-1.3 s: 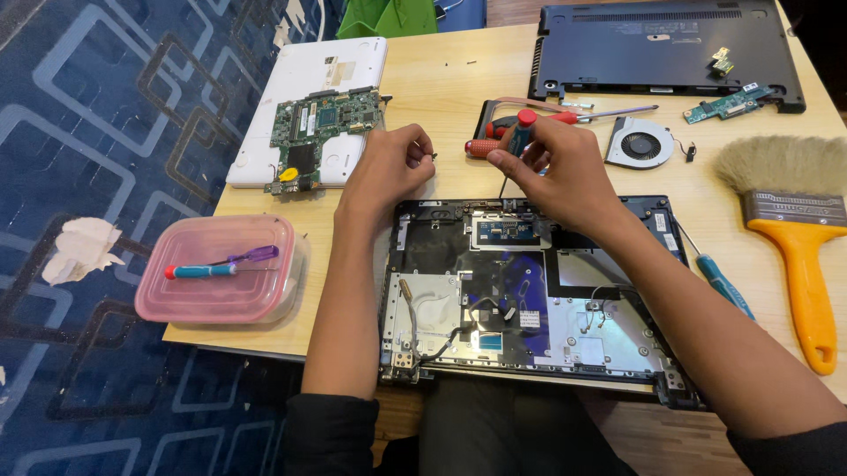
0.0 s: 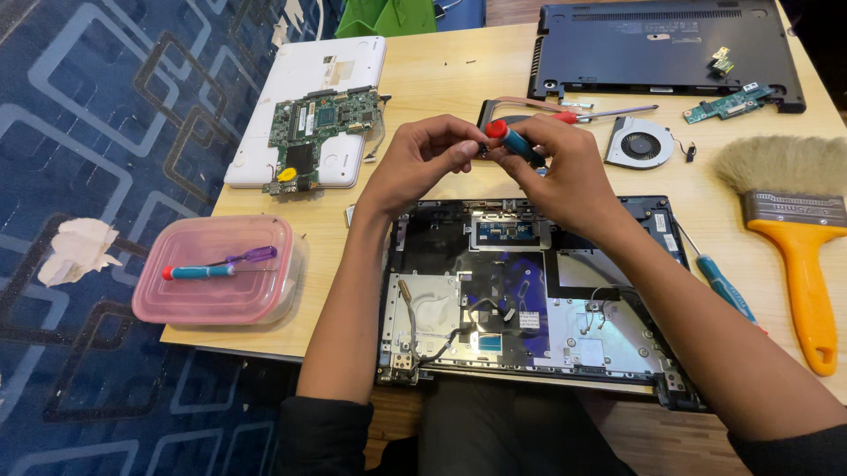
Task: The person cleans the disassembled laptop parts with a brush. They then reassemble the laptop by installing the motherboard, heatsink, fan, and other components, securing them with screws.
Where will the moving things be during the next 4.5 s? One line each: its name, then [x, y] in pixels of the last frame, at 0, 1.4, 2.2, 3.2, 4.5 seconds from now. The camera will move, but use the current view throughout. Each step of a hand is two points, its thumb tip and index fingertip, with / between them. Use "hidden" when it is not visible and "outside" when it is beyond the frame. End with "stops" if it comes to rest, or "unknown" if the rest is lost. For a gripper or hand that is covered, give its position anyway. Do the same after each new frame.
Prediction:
teal precision screwdriver with red cap: [520, 147] [515, 157] [546, 133] [574, 97] [567, 94]
tiny black screw: [482, 149] hidden hidden [477, 117] [471, 108]
left hand: [479, 147]/[484, 138] [487, 163]/[491, 151] [502, 136]/[507, 119] [472, 116]/[471, 110] [470, 113]/[468, 106]
right hand: [495, 152]/[492, 140] [501, 164]/[498, 151] [519, 134]/[511, 140] [579, 81]/[573, 87] [562, 87]/[560, 91]

